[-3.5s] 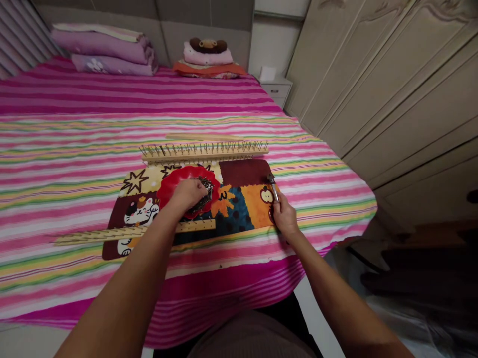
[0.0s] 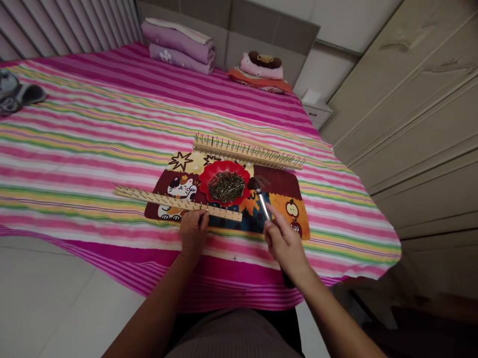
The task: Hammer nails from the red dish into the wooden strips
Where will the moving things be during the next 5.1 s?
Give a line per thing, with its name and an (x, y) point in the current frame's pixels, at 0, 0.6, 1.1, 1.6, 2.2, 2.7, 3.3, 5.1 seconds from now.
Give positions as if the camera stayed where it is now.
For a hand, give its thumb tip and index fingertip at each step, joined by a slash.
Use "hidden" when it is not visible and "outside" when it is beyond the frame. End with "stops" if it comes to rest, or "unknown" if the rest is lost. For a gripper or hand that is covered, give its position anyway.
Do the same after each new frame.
claw hammer with steel shaft and black grip: (267, 219) (295, 208) stops
wooden strip partly studded with nails: (178, 203) (181, 200) (190, 199) stops
left hand: (205, 213)/(206, 214) (206, 214)/(205, 211) (234, 192)/(236, 190) (238, 187)/(236, 185) (237, 178)/(235, 180) unknown
right hand: (268, 222)/(264, 205) (294, 212)/(294, 201) stops

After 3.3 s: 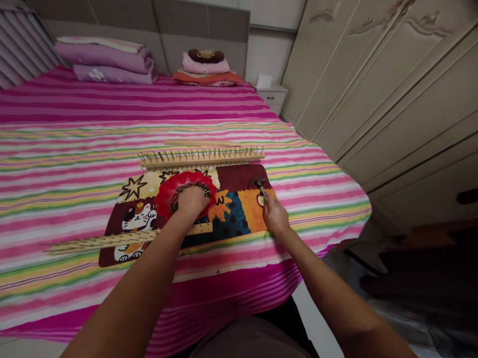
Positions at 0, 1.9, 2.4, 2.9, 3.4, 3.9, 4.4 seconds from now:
small metal nail: hidden hidden hidden hidden (76, 314) outside outside
left hand: (205, 199)/(201, 199) (208, 199)/(207, 198) (189, 199)/(190, 200) (170, 194)/(169, 197) (68, 279)/(54, 291) (173, 205)/(174, 205) (145, 201)/(142, 201)

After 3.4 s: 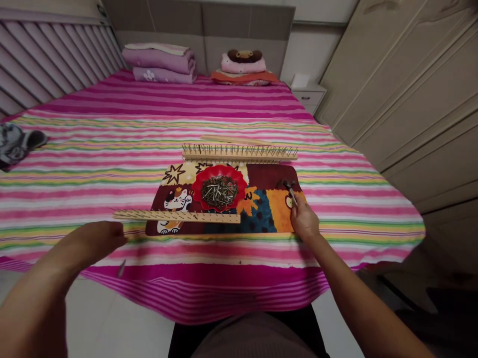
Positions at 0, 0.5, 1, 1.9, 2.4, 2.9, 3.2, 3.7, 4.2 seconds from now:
claw hammer with steel shaft and black grip: (295, 202) (296, 201) (296, 202) (295, 201) (296, 201) (265, 224) (242, 242) (233, 242) (279, 207)
small metal nail: (122, 268) (150, 319) stops
left hand: (128, 237)/(120, 244) (207, 192)/(207, 193) (191, 184)/(187, 184) (207, 220)/(206, 219) (208, 218)/(208, 219) (208, 219)/(209, 220) stops

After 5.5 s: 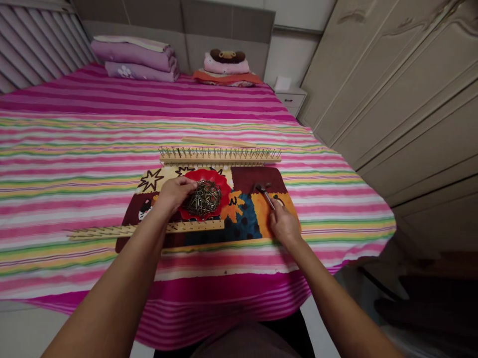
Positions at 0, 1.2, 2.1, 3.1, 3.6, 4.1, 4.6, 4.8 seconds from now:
claw hammer with steel shaft and black grip: (271, 205) (271, 206) (273, 218) (244, 258) (223, 262) (247, 246) (255, 246) (249, 253)
left hand: (197, 185)/(196, 188) (196, 228)/(196, 228) (196, 229)/(196, 233) (199, 233)/(202, 234) stops
right hand: (273, 212)/(271, 199) (273, 212)/(272, 199) (272, 221)/(267, 209) (241, 262)/(239, 243) (225, 268)/(216, 245) (246, 255)/(239, 231) (252, 250)/(250, 232) (248, 256)/(243, 238)

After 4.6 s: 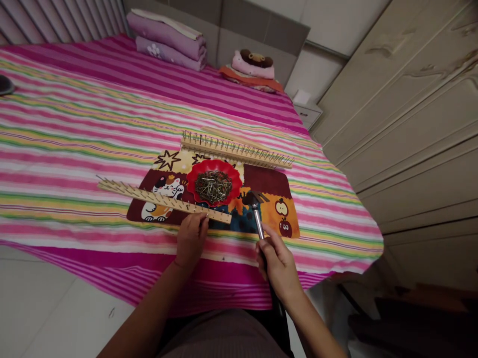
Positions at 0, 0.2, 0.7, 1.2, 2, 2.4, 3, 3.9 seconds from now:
claw hammer with steel shaft and black grip: (261, 237) (255, 242) (231, 244) (273, 212) (280, 210) stops
left hand: (206, 220)/(207, 217) (206, 219)/(207, 217) (206, 217)/(208, 219) (207, 217)/(208, 219) (207, 178)/(207, 178) (207, 176)/(206, 177) (199, 175)/(197, 169) (211, 219)/(206, 214)
right hand: (260, 239)/(257, 225) (255, 243)/(250, 229) (232, 251)/(224, 229) (272, 217)/(269, 203) (281, 216)/(281, 204) stops

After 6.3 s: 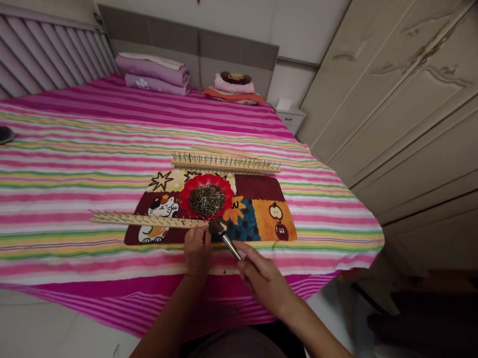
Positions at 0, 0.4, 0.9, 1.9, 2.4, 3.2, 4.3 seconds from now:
claw hammer with steel shaft and black grip: (239, 258) (236, 246) (262, 228) (279, 215) (283, 216) stops
left hand: (208, 229)/(211, 230) (209, 229)/(212, 228) (209, 229)/(211, 228) (201, 184)/(201, 186) unknown
right hand: (242, 260)/(233, 241) (236, 255)/(229, 233) (263, 230)/(259, 213) (283, 221)/(281, 211) stops

